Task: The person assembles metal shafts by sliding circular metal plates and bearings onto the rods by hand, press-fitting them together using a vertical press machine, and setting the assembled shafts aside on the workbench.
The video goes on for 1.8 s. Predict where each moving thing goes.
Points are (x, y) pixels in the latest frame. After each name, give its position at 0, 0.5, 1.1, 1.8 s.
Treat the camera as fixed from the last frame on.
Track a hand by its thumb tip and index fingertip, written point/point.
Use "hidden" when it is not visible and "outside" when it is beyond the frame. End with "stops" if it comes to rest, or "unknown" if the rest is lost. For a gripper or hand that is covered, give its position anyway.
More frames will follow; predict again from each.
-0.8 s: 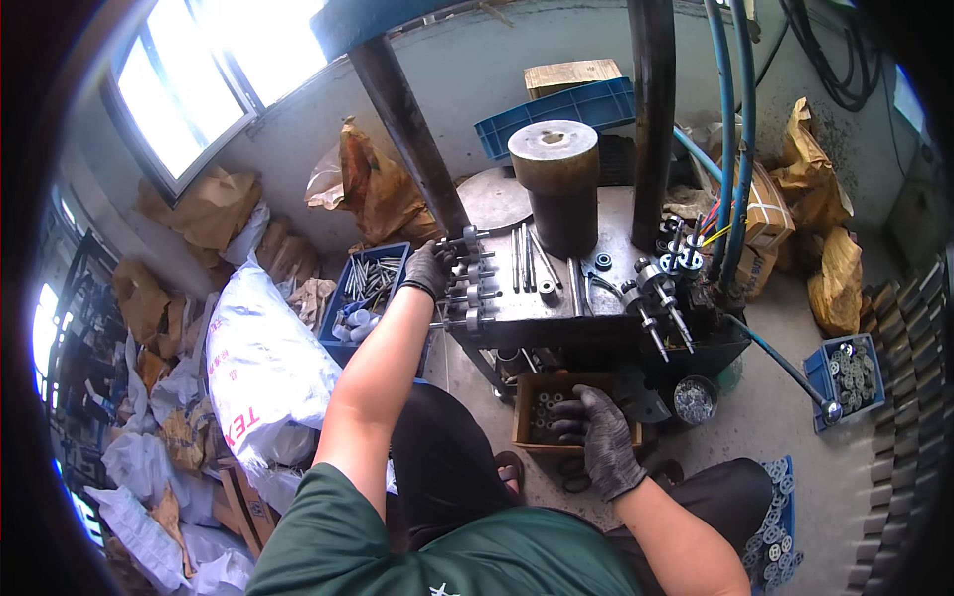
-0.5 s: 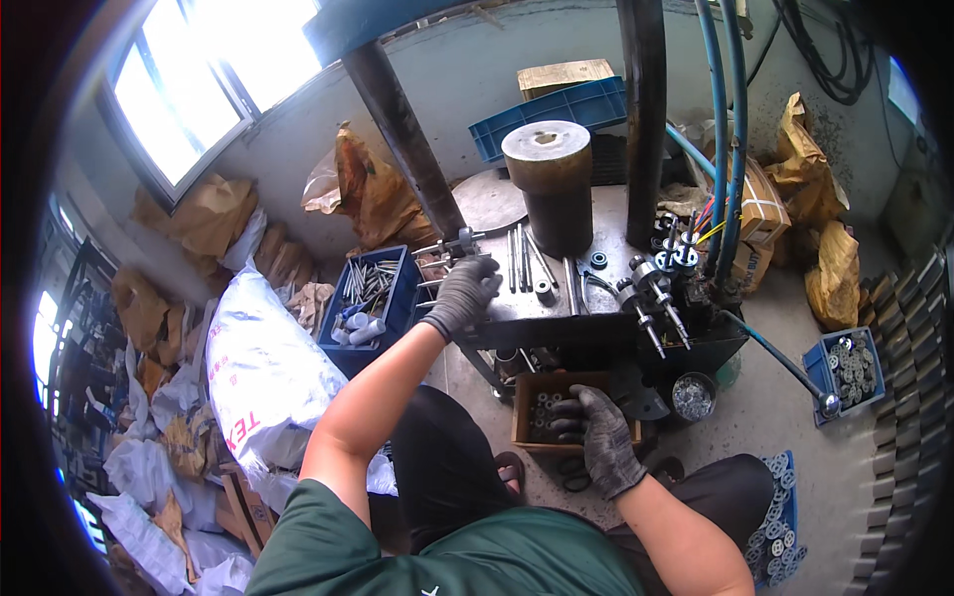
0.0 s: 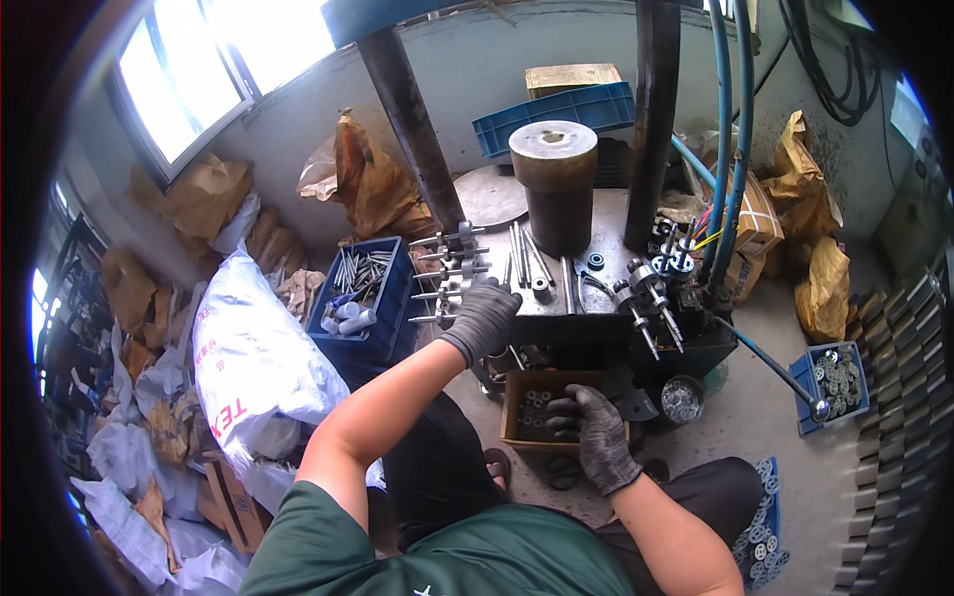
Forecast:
steel rod: (507, 268) (531, 323) (545, 328) (607, 363)
left hand: (510, 324)/(506, 311) (538, 353)/(531, 338) (569, 346)/(571, 338) (606, 403)/(615, 384)
right hand: (582, 392)/(566, 392) (582, 403)/(573, 396) (558, 294)/(554, 279) (645, 373)/(644, 356)

